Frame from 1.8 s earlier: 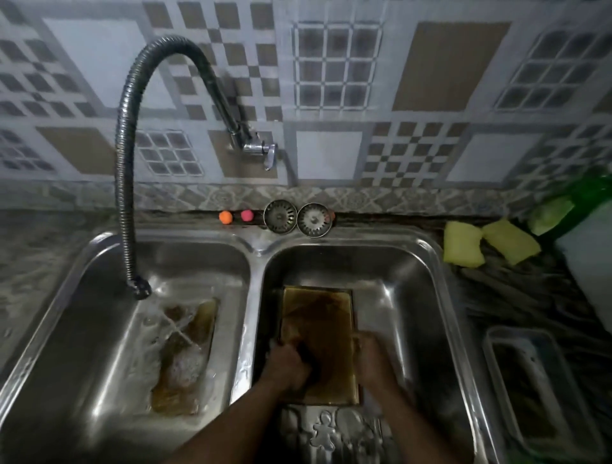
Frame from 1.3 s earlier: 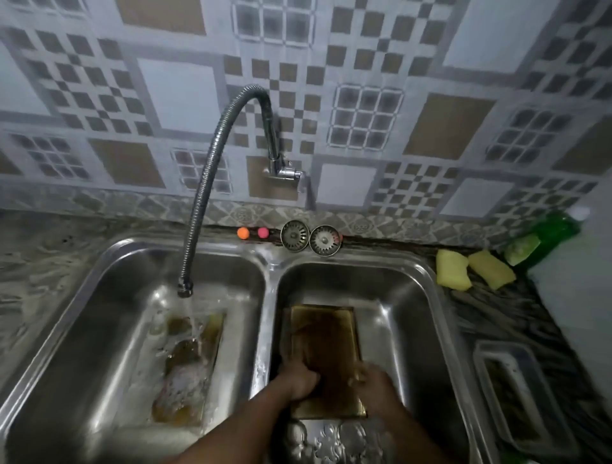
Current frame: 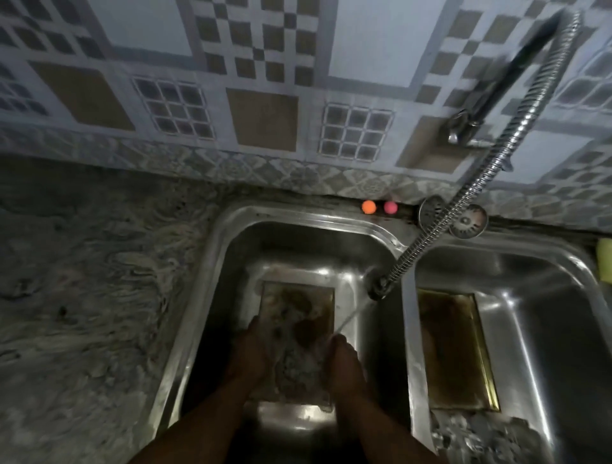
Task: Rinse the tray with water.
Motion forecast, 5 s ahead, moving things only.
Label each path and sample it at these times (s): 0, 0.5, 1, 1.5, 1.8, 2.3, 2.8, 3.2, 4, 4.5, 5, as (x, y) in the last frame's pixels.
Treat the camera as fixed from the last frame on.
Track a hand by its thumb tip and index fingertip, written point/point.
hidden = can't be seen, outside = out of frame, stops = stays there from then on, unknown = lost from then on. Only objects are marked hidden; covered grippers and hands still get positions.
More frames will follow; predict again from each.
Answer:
stained metal tray with pale edges: (295, 344) (305, 332) (313, 338) (328, 334) (337, 327) (309, 299) (346, 322) (319, 310) (317, 312) (311, 295) (320, 299)
left hand: (265, 328)/(270, 321) (268, 346)/(260, 343) (288, 333)/(293, 308) (294, 290)/(293, 272) (308, 286)/(309, 270) (283, 279)/(255, 253) (305, 287)/(297, 267) (287, 286)/(267, 262) (295, 300)/(299, 275) (277, 271)/(284, 253) (305, 276)/(297, 262)
right hand: (327, 342)/(320, 346) (331, 339)/(324, 324) (356, 337)/(354, 318) (301, 322)/(291, 299) (303, 305)/(307, 272) (318, 357)/(331, 366) (300, 300)/(307, 267) (351, 315)/(357, 283) (324, 326)/(333, 298) (328, 305)/(331, 287) (345, 309)/(349, 298)

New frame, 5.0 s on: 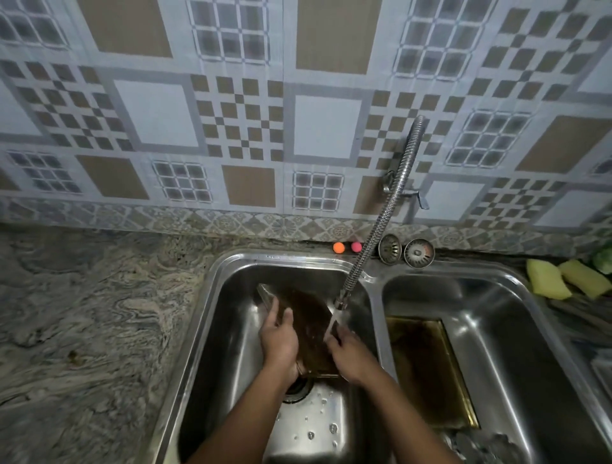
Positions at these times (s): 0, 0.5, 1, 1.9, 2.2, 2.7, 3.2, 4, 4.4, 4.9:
stained metal tray with pale edges: (306, 332) (312, 320) (315, 339) (323, 343) (319, 350) (319, 337) (350, 328) (471, 323) (442, 365) (437, 368)
left hand: (289, 305)/(282, 294) (283, 327)/(287, 324) (292, 321)/(287, 299) (294, 344)/(301, 319) (296, 331)/(294, 308) (294, 320)/(286, 297) (330, 326)/(325, 290) (476, 365)/(472, 311) (444, 381)/(409, 342) (430, 381)/(405, 341)
right hand: (325, 332)/(330, 326) (304, 315)/(300, 325) (314, 312)/(323, 303) (355, 320)/(345, 319) (323, 339)/(320, 325) (316, 323)/(329, 301) (369, 324)/(378, 300) (494, 348)/(487, 330) (471, 368)/(463, 359) (467, 379)/(456, 368)

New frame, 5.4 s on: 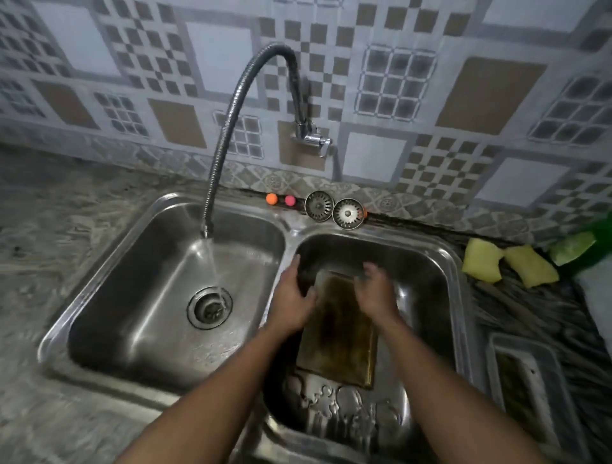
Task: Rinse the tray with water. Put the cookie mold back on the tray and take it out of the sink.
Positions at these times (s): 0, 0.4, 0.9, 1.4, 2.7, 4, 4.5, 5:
bunch of metal cookie cutters: (339, 407) (339, 407) (339, 407) (339, 407) (339, 410) (334, 327) (344, 319) (343, 318)
chrome faucet lever: (325, 147) (327, 158) (319, 142) (320, 121) (325, 133) stops
left hand: (315, 285)/(301, 254) (212, 221)/(196, 194) (202, 221)/(201, 201) (200, 213)/(194, 191) (319, 399)/(310, 396) (330, 351)/(319, 344) (335, 363)/(322, 293) (339, 358)/(328, 305)
right hand: (356, 279)/(362, 266) (319, 175)/(323, 155) (318, 135)/(312, 140) (317, 124)/(330, 118) (346, 413)/(371, 401) (334, 314)/(343, 300) (350, 320)/(376, 299) (337, 342)/(359, 309)

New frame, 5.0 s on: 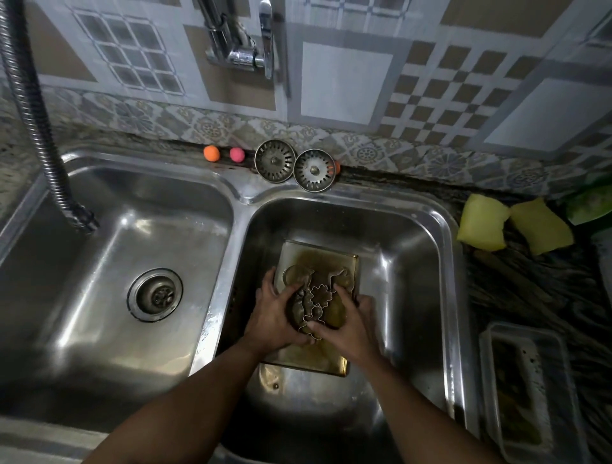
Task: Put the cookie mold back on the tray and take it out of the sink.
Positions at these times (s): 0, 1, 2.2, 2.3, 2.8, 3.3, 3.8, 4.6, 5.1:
stained metal tray with pale edges: (314, 307) (326, 284) outside hidden hidden hidden hidden hidden hidden
bunch of metal cookie cutters: (317, 297) (327, 276) hidden hidden hidden hidden hidden hidden hidden
left hand: (313, 342)/(301, 280) (324, 322)/(317, 258) (443, 119)/outside unknown
right hand: (310, 325)/(336, 283) (313, 300)/(353, 251) unknown

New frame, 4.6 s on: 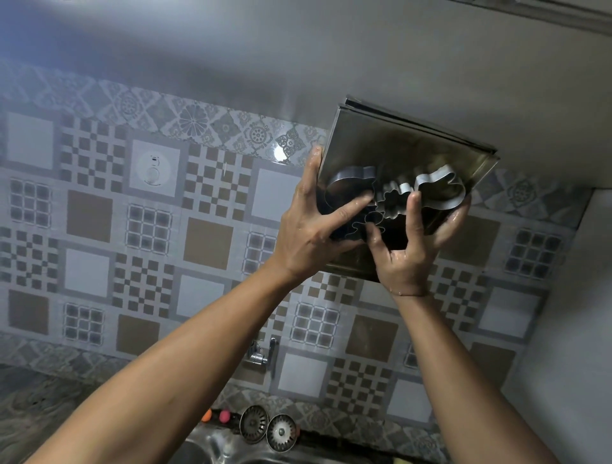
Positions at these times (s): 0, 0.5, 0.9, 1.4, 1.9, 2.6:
stained metal tray with pale edges: (400, 191) (317, 340) (247, 392) (115, 368) outside outside
bunch of metal cookie cutters: (392, 198) (321, 314) (257, 360) (135, 335) outside outside
left hand: (365, 228)/(363, 188) (324, 368)/(308, 297) (251, 413)/(250, 335) (103, 393)/(126, 315) outside outside
right hand: (371, 220)/(422, 187) (313, 331)/(337, 292) (253, 367)/(285, 333) (113, 350)/(171, 304) outside outside

